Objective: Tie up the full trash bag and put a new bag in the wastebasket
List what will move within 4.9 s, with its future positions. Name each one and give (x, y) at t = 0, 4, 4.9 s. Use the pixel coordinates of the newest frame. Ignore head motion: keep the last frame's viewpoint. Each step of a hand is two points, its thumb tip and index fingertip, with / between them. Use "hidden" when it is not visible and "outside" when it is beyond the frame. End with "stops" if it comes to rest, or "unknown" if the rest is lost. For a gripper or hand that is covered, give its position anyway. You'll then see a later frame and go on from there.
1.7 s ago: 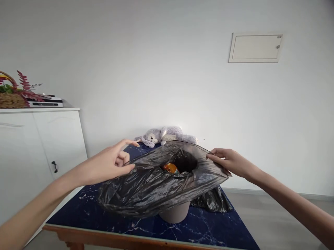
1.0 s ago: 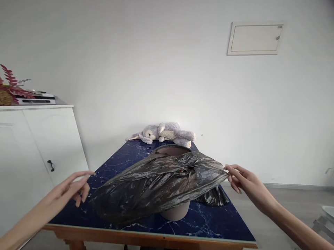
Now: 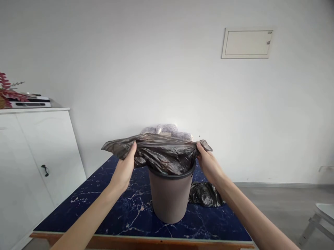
full black trash bag: (166, 153) (172, 137) (145, 108)
left hand: (136, 144)/(136, 141) (154, 113)/(156, 107) unknown

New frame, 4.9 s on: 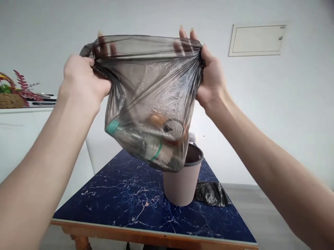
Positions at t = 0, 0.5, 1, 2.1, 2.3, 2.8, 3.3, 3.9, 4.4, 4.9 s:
full black trash bag: (150, 108) (123, 206) (127, 190) (128, 215) (127, 220) (134, 217) (136, 211) (137, 213) (135, 216) (133, 218)
right hand: (202, 40)/(180, 62) (131, 108)/(134, 125) (129, 161)/(130, 163) (120, 194)/(121, 179) (107, 205)/(111, 187) (127, 168)/(125, 176) (121, 173)/(140, 180) (144, 179)/(137, 177) (137, 179)/(128, 178) (136, 186)/(124, 186)

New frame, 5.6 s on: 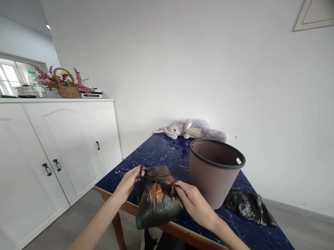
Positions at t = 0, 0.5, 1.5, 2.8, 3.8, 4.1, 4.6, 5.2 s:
full black trash bag: (158, 198) (162, 197) (165, 197) (154, 208) (195, 242) outside (276, 200) (234, 170)
left hand: (142, 165)/(143, 174) (158, 224)/(158, 185) (160, 174)/(161, 171) (143, 177)/(150, 169) (195, 205)/(210, 206) (211, 238)/(227, 223) (158, 179)/(157, 177) (154, 178)/(155, 179)
right hand: (176, 187)/(175, 198) (179, 228)/(171, 212) (230, 211)/(231, 202) (212, 198)/(212, 187) (211, 222)/(200, 206) (213, 238)/(213, 249) (279, 170)/(272, 169) (233, 154)/(230, 153)

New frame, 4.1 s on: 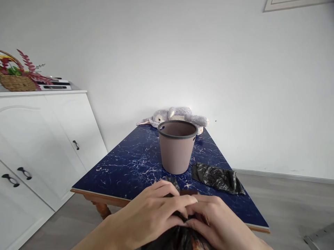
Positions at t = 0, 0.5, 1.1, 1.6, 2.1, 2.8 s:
full black trash bag: (176, 237) (239, 172) (211, 152) stops
empty black trash bag: (218, 178) (218, 178) (218, 178) (218, 178) (212, 176) (210, 189)
left hand: (182, 219)/(195, 202) (139, 172)/(139, 170) (135, 172)/(137, 173) (136, 173)/(138, 174) (138, 173)/(138, 173) (143, 179)/(144, 179)
right hand: (187, 217)/(186, 226) (241, 147)/(237, 147) (209, 138)/(207, 138) (218, 149)/(216, 145) (228, 179)/(228, 174) (230, 204)/(224, 192)

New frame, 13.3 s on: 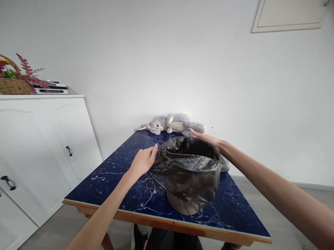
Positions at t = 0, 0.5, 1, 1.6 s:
empty black trash bag: (189, 170) (192, 172) (192, 174) (192, 179)
left hand: (158, 145)/(154, 160) (183, 176)/(165, 147) (165, 211)/(157, 174) (157, 191)/(156, 178)
right hand: (190, 129)/(184, 141) (205, 145)/(199, 144) (219, 153)/(215, 139) (197, 190)/(205, 191)

